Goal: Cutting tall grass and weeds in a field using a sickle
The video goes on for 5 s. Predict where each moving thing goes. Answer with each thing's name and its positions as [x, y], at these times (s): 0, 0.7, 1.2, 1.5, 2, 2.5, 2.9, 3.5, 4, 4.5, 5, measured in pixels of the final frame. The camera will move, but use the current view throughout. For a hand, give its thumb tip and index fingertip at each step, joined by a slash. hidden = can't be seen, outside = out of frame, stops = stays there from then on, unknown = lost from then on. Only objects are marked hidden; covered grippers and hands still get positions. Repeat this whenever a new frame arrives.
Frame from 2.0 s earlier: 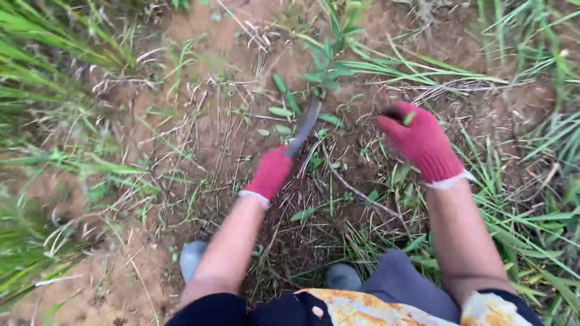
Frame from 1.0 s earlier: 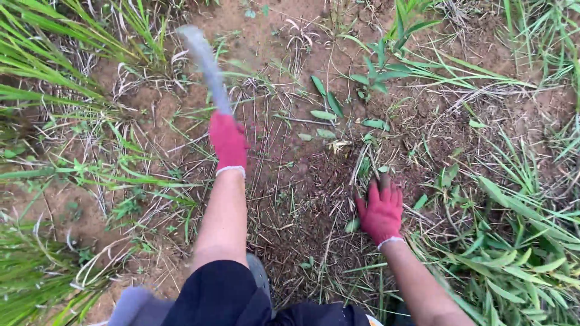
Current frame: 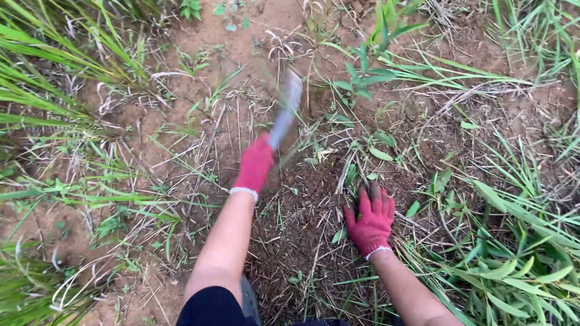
curved steel sickle: [286, 110] [331, 126] [297, 109] [291, 45] [323, 63] [260, 68] [304, 87] [265, 49] [356, 87] [303, 40] [363, 89]
broad-leaved weed plant: [364, 72] [364, 72] [352, 116] [351, 133] [360, 161] [361, 163] [361, 163] hidden hidden hidden hidden
left hand: [266, 144]/[270, 137] [311, 149]/[315, 141] [283, 150]/[281, 145] [280, 97]/[279, 104] [309, 115]/[304, 124] [254, 114]/[254, 114] [281, 110]/[286, 109] [292, 100]/[295, 102] [338, 119]/[330, 127] [300, 91]/[305, 98] [335, 117]/[332, 121]
right hand: [345, 208]/[361, 190] [345, 207]/[365, 188] [358, 116]/[361, 117] [359, 144]/[364, 145] [365, 180]/[372, 180] [389, 191]/[403, 173] [387, 193]/[402, 176] [374, 141]/[399, 127] [376, 143]/[402, 131] [379, 143]/[403, 129] [380, 144]/[406, 128]

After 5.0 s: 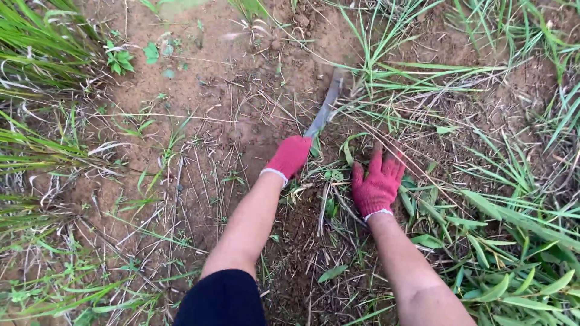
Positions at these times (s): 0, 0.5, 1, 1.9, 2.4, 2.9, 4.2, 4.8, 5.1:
curved steel sickle: [325, 109] [262, 105] [305, 148] [228, 101] [157, 85] [202, 76] [277, 71] [262, 33] [284, 27]
left hand: [302, 145]/[301, 148] [266, 155]/[267, 163] [265, 171]/[262, 181] [220, 165]/[219, 169] [197, 119]/[198, 121] [270, 128]/[246, 111] [280, 104]/[274, 114] [262, 74]/[268, 85] [297, 73]/[294, 78]
right hand: [356, 164]/[379, 144] [355, 164]/[379, 147] [358, 164]/[381, 145] [361, 169]/[386, 149] [359, 164]/[383, 149] [364, 167]/[387, 147] [362, 162]/[382, 141] [345, 143]/[370, 121] [346, 142]/[370, 122]

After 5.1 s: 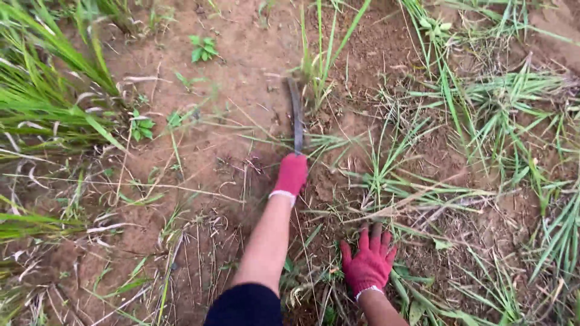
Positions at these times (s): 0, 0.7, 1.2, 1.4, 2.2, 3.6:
curved steel sickle: [297, 118] [281, 121] [317, 152] [192, 83] [318, 120] [297, 245]
left hand: [302, 160]/[299, 162] [284, 154]/[291, 155] [309, 183]/[309, 191] [259, 141]/[266, 147] [302, 145]/[302, 136] [297, 293]/[302, 299]
right hand: [342, 240]/[366, 222] [341, 240]/[365, 221] [341, 238]/[365, 220] [341, 239]/[365, 221] [341, 239]/[365, 222] [347, 241]/[356, 257]

